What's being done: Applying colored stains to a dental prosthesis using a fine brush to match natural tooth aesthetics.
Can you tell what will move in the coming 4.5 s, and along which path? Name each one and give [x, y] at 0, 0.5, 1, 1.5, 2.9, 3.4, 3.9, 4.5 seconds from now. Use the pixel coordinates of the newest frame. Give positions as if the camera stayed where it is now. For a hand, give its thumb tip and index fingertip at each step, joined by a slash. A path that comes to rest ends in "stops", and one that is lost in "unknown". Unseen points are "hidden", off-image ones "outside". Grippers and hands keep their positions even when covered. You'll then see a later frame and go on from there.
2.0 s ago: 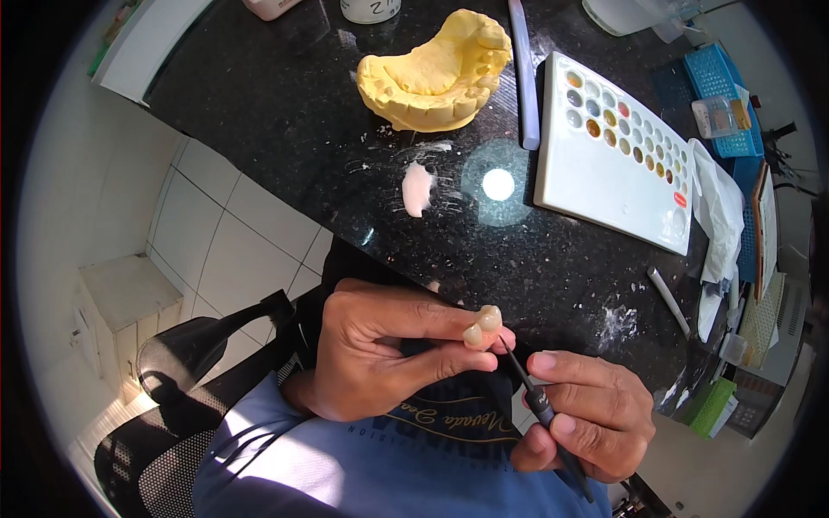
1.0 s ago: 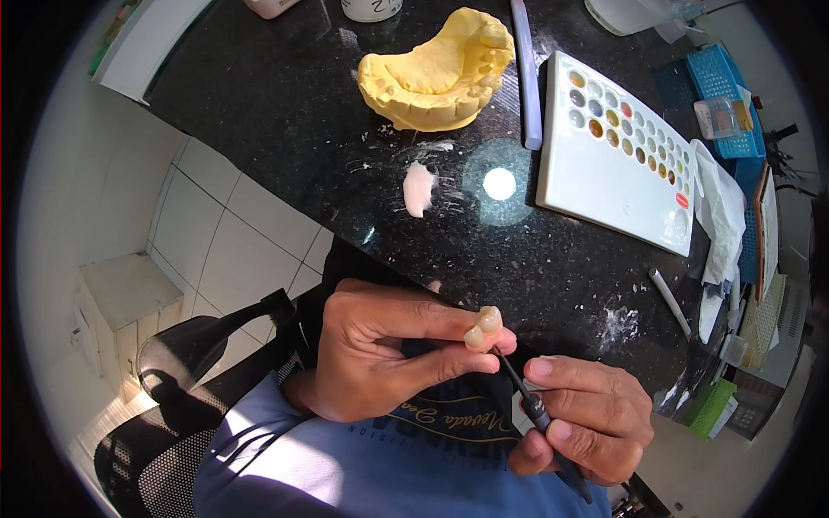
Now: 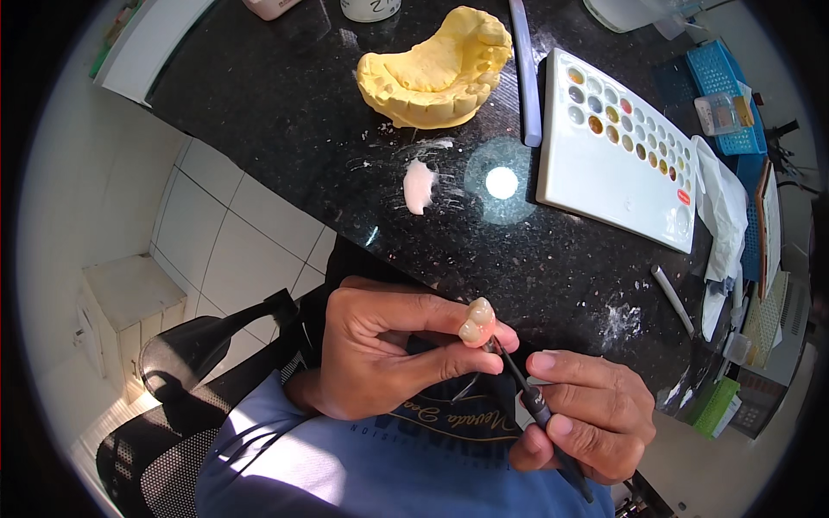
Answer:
dental prosthesis clamped in metal forceps: [478, 324] [479, 324] [481, 324] [482, 324] [483, 322] [518, 346] [547, 346] [590, 355]
fine brush with dark blue handle: [541, 416] [539, 416] [538, 419] [537, 420] [590, 435] [731, 399] [720, 381] [677, 441]
left hand: [491, 362]/[496, 328] [489, 362]/[495, 329] [501, 357]/[475, 354] [503, 359]/[473, 356] [503, 363]/[477, 338] [508, 367]/[528, 348] [532, 368]/[552, 352] [550, 374]/[569, 354]
right hand: [522, 421]/[556, 415] [518, 425]/[554, 420] [515, 425]/[552, 422] [514, 427]/[552, 422] [553, 450]/[595, 442] [728, 362]/[735, 354] [715, 355]/[723, 348] [627, 439]/[672, 418]

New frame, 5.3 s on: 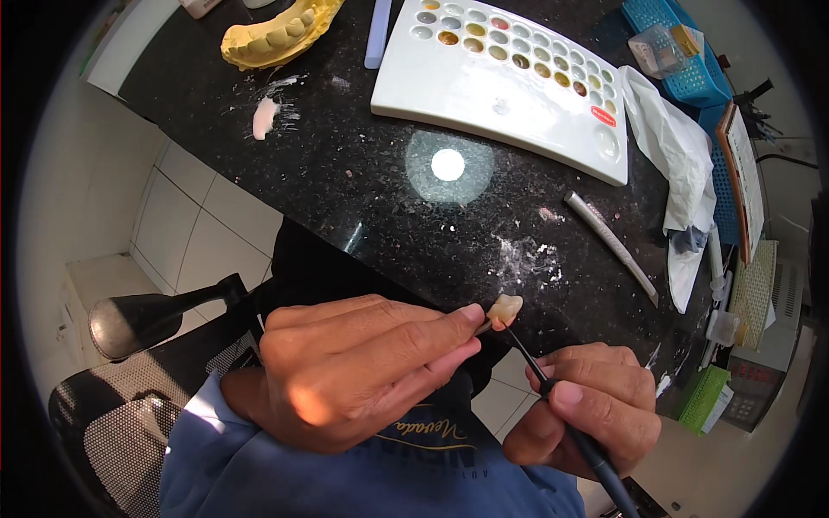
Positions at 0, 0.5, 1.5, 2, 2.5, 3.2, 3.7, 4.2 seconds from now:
fine brush with dark blue handle: [574, 430] [571, 427] [569, 426] [568, 427] [566, 428] [567, 428] [568, 428] [655, 424]

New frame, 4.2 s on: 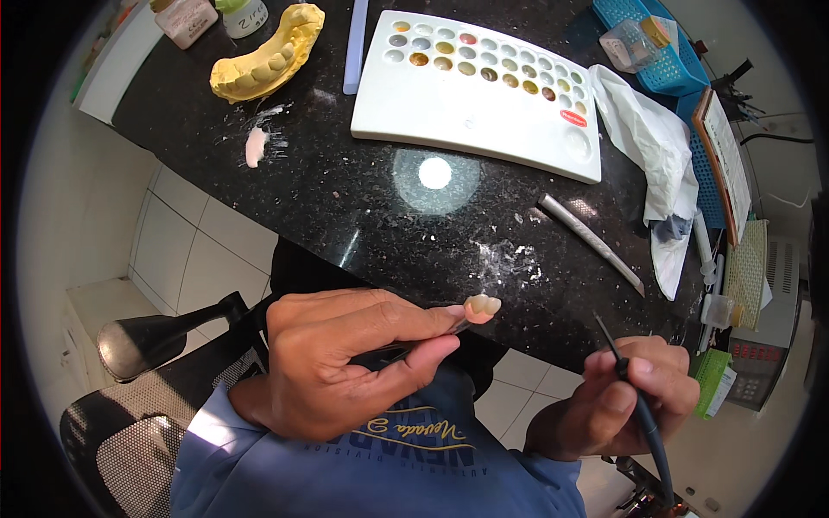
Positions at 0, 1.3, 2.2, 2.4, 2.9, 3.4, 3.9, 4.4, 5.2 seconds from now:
dental prosthesis clamped in metal forceps: [481, 308] [486, 314] [486, 317] [486, 318] [486, 318] [485, 317] [484, 317] [484, 319] [434, 316]
fine brush with dark blue handle: [640, 405] [583, 411] [565, 411] [564, 410] [564, 410] [565, 411] [563, 409] [564, 409] [733, 173]
left hand: [446, 340]/[446, 316] [440, 336]/[450, 299] unknown
right hand: [618, 394]/[643, 359] [519, 374]/[555, 360] [522, 388]/[548, 364] [522, 387]/[549, 361] [520, 390]/[551, 363] [520, 388]/[549, 363] [522, 385]/[552, 359] [520, 387]/[549, 364] [722, 157]/[706, 140]

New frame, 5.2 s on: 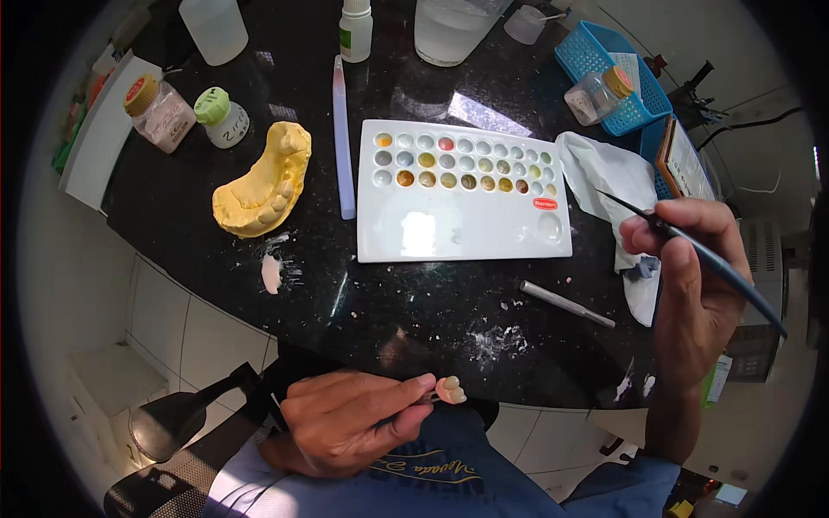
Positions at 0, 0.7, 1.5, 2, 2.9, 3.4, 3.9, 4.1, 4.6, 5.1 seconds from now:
dental prosthesis clamped in metal forceps: [449, 390] [440, 427] [442, 429] [469, 387] [465, 385] [466, 387] [466, 388] [463, 389] [443, 375] [402, 375]
fine brush with dark blue handle: [701, 251] [548, 77] [567, 86] [592, 456] [532, 450] [532, 451] [535, 451] [547, 449] [608, 429] [682, 358]
left hand: [432, 407]/[425, 382] [396, 431]/[397, 413] [401, 435]/[405, 411] [431, 400]/[429, 370] [431, 402]/[433, 373] [428, 403]/[432, 374] [430, 403]/[432, 376] [429, 403]/[430, 374] [428, 395]/[425, 377] [421, 400]/[418, 379]
right hand: [690, 243]/[678, 219] [503, 104]/[502, 119] [526, 98]/[522, 113] [566, 462]/[609, 434] [509, 445]/[517, 427] [511, 447]/[518, 429] [511, 448]/[524, 432] [511, 446]/[537, 432] [579, 425]/[611, 399] [662, 326]/[665, 317]

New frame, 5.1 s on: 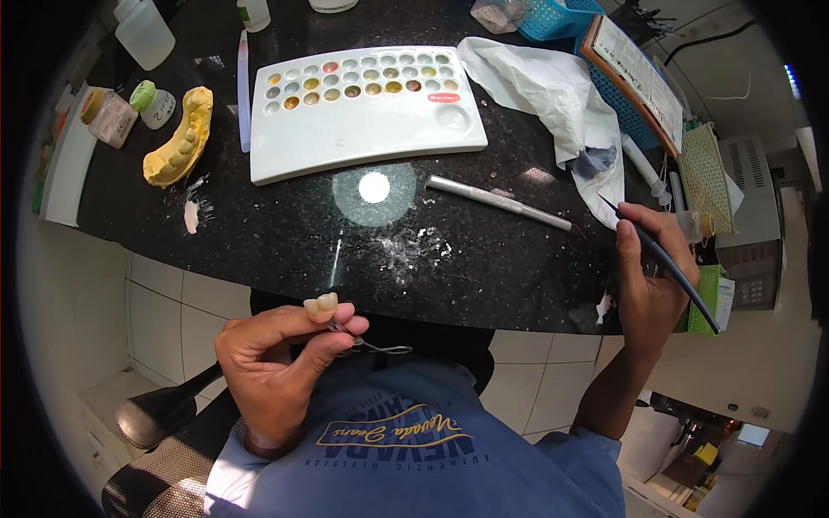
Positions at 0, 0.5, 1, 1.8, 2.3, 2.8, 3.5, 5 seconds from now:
dental prosthesis clamped in metal forceps: [321, 308] [353, 321] [361, 325] [368, 330] stops
fine brush with dark blue handle: [663, 258] [697, 307] [479, 360] [458, 363] [460, 363] [459, 363] [464, 362] [450, 396]
left hand: [348, 335]/[338, 310] [372, 340]/[361, 317] [372, 333]/[362, 328] [369, 328]/[369, 325] [370, 327]/[370, 326] [371, 328]/[371, 326] [371, 329]/[371, 325] [377, 332]/[372, 330]
right hand: [629, 224]/[629, 212] [683, 267]/[682, 250] [430, 381]/[448, 328] [407, 366]/[428, 324] [409, 370]/[428, 329] [407, 367]/[425, 327] [412, 367]/[429, 328] [414, 388]/[414, 362]

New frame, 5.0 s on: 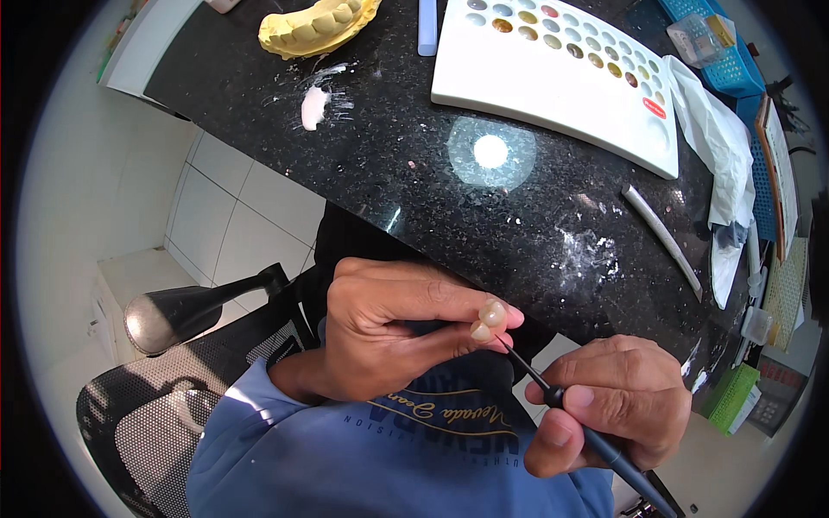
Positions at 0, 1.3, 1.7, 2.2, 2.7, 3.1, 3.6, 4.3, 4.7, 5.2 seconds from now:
dental prosthesis clamped in metal forceps: [490, 321] [490, 323] [490, 324] [490, 324] [491, 325] [496, 299] [500, 294] [486, 270] [485, 265] [494, 268]
fine brush with dark blue handle: [589, 434] [585, 432] [587, 433] [586, 434] [586, 437] [639, 421] [607, 414] [594, 410] stops
right hand: [539, 407]/[579, 391] [541, 404]/[574, 383] [543, 405]/[578, 389] [539, 406]/[573, 384] [540, 409]/[578, 389] [624, 438]/[659, 391] [545, 390]/[605, 375] [533, 381]/[592, 378] [538, 382]/[592, 373] [550, 377]/[598, 370]

